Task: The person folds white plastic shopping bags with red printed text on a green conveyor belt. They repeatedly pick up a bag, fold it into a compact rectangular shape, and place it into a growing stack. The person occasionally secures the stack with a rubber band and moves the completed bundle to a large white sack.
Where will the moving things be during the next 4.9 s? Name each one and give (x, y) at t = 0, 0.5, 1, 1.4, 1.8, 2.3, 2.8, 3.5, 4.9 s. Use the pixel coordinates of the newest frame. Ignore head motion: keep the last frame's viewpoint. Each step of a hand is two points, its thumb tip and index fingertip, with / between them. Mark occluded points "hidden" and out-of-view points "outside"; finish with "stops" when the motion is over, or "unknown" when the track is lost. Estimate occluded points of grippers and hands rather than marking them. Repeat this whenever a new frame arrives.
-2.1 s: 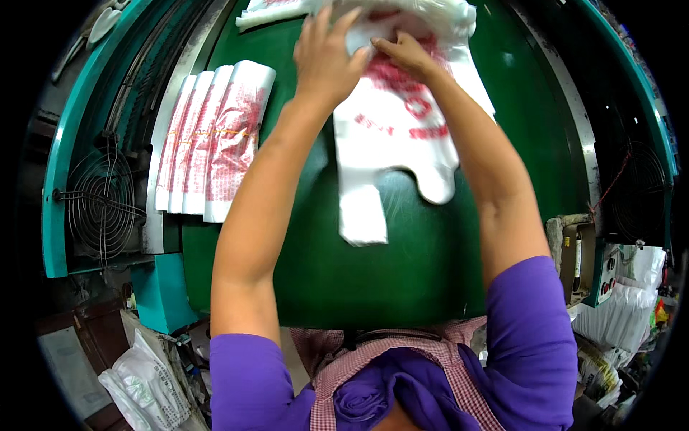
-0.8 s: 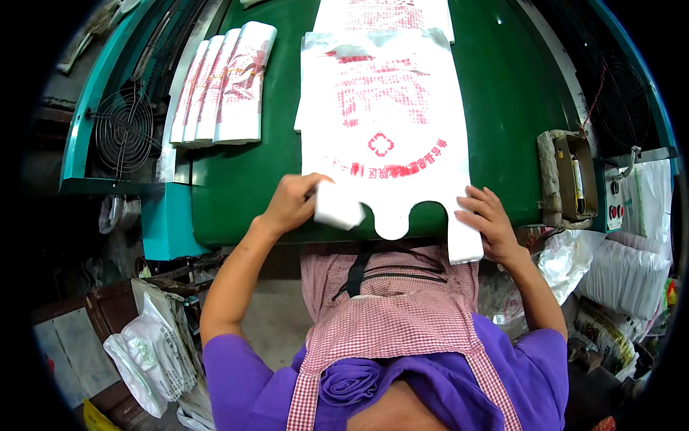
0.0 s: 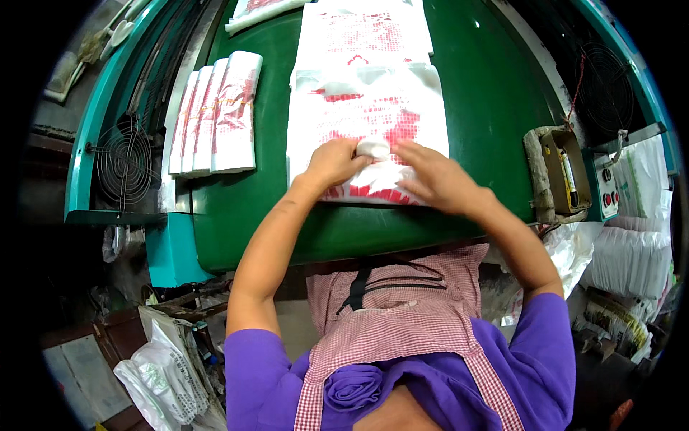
stack of white plastic bags with red print: (368, 131) (372, 128) (374, 199) (374, 200) (384, 207) (386, 214) (386, 178) (372, 194) (266, 91)
stack of white plastic bags with red print: (364, 32) (364, 32) (364, 32) (364, 32) (364, 32) (364, 32) (364, 32) (364, 32) (369, 133)
yellow rubber band: hidden hidden hidden hidden hidden hidden (517, 110) (485, 122) hidden
left hand: (368, 161)/(366, 155) (351, 178)/(364, 163) (339, 221)/(344, 209) (351, 223)/(362, 209) (327, 205)/(326, 190) (385, 221)/(379, 193) (372, 180)/(375, 162) (367, 187)/(372, 162) (319, 273)/(334, 235)
right hand: (400, 185)/(401, 149) (428, 213)/(420, 193) (433, 215)/(406, 208) (435, 225)/(418, 190) (424, 202)/(428, 189) (555, 147)/(557, 146) (528, 101)/(533, 103) (491, 119)/(476, 123) (429, 240)/(417, 202)

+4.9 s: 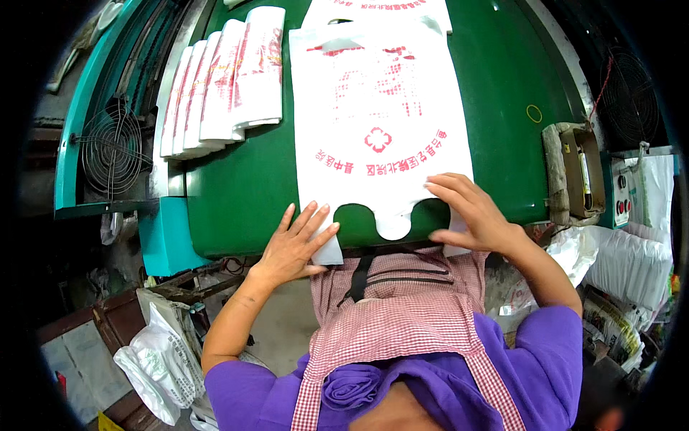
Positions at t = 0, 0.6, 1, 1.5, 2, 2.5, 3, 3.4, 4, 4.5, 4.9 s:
stack of white plastic bags with red print: (379, 113) (377, 112) (381, 112) (380, 119) (385, 178) (384, 167) (390, 182) (392, 202) (331, 157) (316, 145) (271, 67)
stack of white plastic bags with red print: (377, 10) (377, 10) (377, 10) (377, 10) (377, 10) (377, 10) (377, 10) (377, 10) (377, 10) (377, 10) outside
yellow rubber band: (534, 113) (534, 113) (534, 113) (534, 113) (534, 113) (534, 113) (534, 113) (519, 122) (449, 166) (321, 173) hidden
left hand: (320, 262)/(336, 222) (373, 165)/(365, 158) (375, 211)/(399, 196) (364, 181)/(375, 148) (341, 219)/(362, 209) (361, 176)/(381, 161) (342, 172)/(342, 153) (393, 204)/(386, 174) (320, 156)/(341, 134) (294, 139)/(289, 128) (282, 115)/(281, 93)
right hand: (438, 232)/(428, 192) (438, 173)/(435, 161) (401, 171)/(402, 149) (397, 189)/(403, 143) (456, 172)/(440, 142) (458, 184)/(431, 176) (444, 175)/(450, 164) (519, 117)/(518, 119) (444, 140)/(429, 148) (391, 195)/(377, 167) (319, 55)/(322, 29)

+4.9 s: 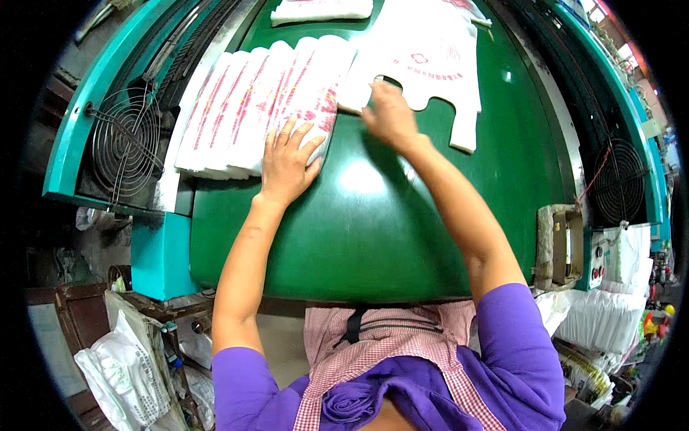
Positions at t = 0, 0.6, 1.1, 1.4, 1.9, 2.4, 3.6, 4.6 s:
stack of white plastic bags with red print: (314, 106) (322, 89) stops
stack of white plastic bags with red print: (422, 45) (422, 79) (426, 172) (421, 174) (424, 186) (415, 188) (419, 238) (426, 279)
left hand: (316, 159)/(321, 137) (334, 196)/(338, 170) (334, 307)/(363, 270) (340, 271)/(355, 253) (390, 263)/(413, 245) (412, 209)/(409, 194) (398, 249)/(407, 239) (403, 270)/(403, 255)
right hand: (363, 109)/(372, 84) (436, 161)/(434, 156) (446, 299)/(449, 259) (479, 285)/(475, 263) (427, 249)/(434, 237) (431, 255)/(441, 214) (480, 270)/(464, 247) (559, 220)/(562, 217)

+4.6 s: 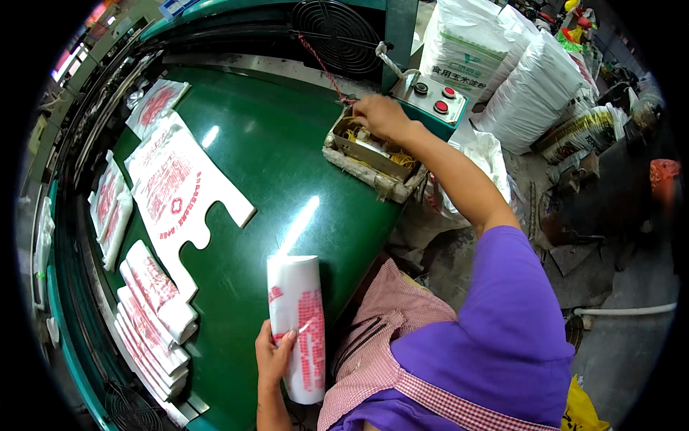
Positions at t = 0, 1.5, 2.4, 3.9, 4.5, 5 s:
stack of white plastic bags with red print: (298, 326) (165, 270) (155, 270) stops
stack of white plastic bags with red print: (172, 189) (165, 194) (247, 266) (238, 258) (268, 293) (285, 302)
left hand: (290, 332)/(282, 323) (187, 295)/(177, 287) (269, 365)/(271, 353) (251, 308)/(249, 292) (245, 316)/(247, 300) (279, 347)/(273, 326)
right hand: (356, 127)/(357, 120) (199, 240)/(194, 236) (366, 266)/(337, 265) (296, 285)/(291, 281) (301, 273)/(284, 283) (323, 308)/(313, 290)

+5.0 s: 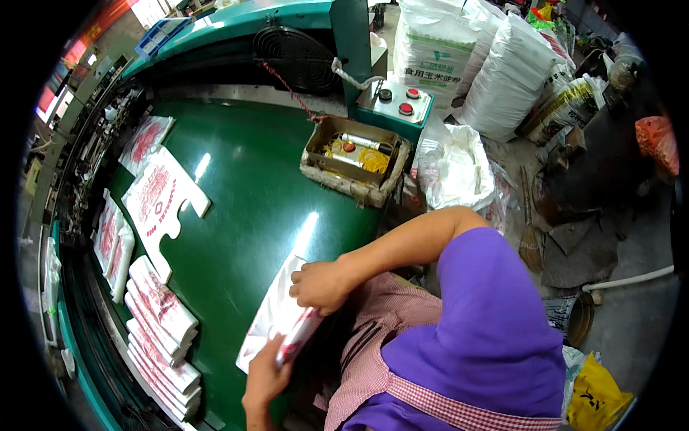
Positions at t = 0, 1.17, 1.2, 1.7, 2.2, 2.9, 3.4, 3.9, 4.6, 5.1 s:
stack of white plastic bags with red print: (282, 315) (277, 354) (276, 353) (249, 323) (233, 282) (207, 325) (153, 294) (163, 296) stops
stack of white plastic bags with red print: (157, 195) (157, 195) (157, 195) (157, 195) (157, 195) (157, 195) (156, 193) (209, 255) (235, 274) (240, 273)
left hand: (283, 358)/(276, 339) (267, 355)/(262, 340) (265, 355)/(261, 340) (230, 331)/(228, 314) (210, 300)/(213, 276) (206, 322)/(195, 319) (194, 305)/(187, 299) (239, 335)/(223, 318) (262, 325)/(255, 319) (302, 335)/(296, 317)
right hand: (320, 317)/(308, 301) (362, 164)/(350, 152) (363, 166)/(355, 156) (353, 132)/(357, 129) (235, 259)/(233, 254) (232, 321)/(219, 302) (177, 241)/(174, 234) (275, 298)/(246, 285) (334, 264)/(317, 274) (291, 294)/(274, 283)

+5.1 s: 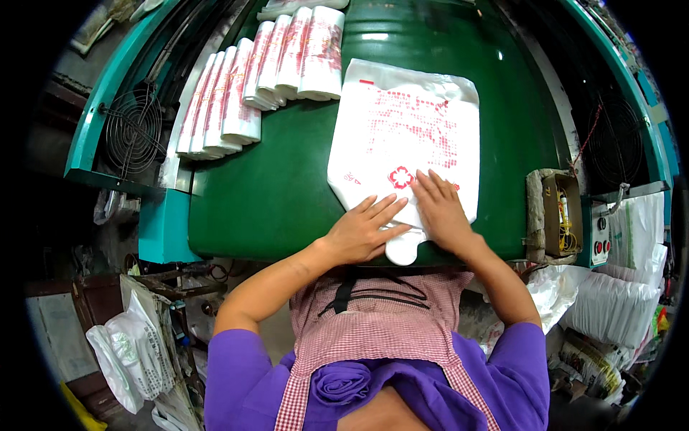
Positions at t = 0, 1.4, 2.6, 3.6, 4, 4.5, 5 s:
stack of white plastic bags with red print: (407, 140) (396, 187) (395, 255) (407, 159) (433, 151) (370, 161) (361, 76)
yellow rubber band: hidden hidden hidden (566, 159) (517, 166) (392, 190) (350, 115)
left hand: (386, 238)/(405, 225) (384, 202)/(395, 195) (386, 255)/(383, 235) (417, 161)/(422, 140) (430, 144)/(434, 138) (359, 141)/(358, 122) (349, 105)/(351, 71)
right hand: (419, 206)/(419, 183) (459, 218)/(436, 209) (550, 182)/(554, 180) (562, 163)/(561, 167) (478, 167)/(477, 157) (438, 227)/(440, 228) (353, 59)/(353, 56)

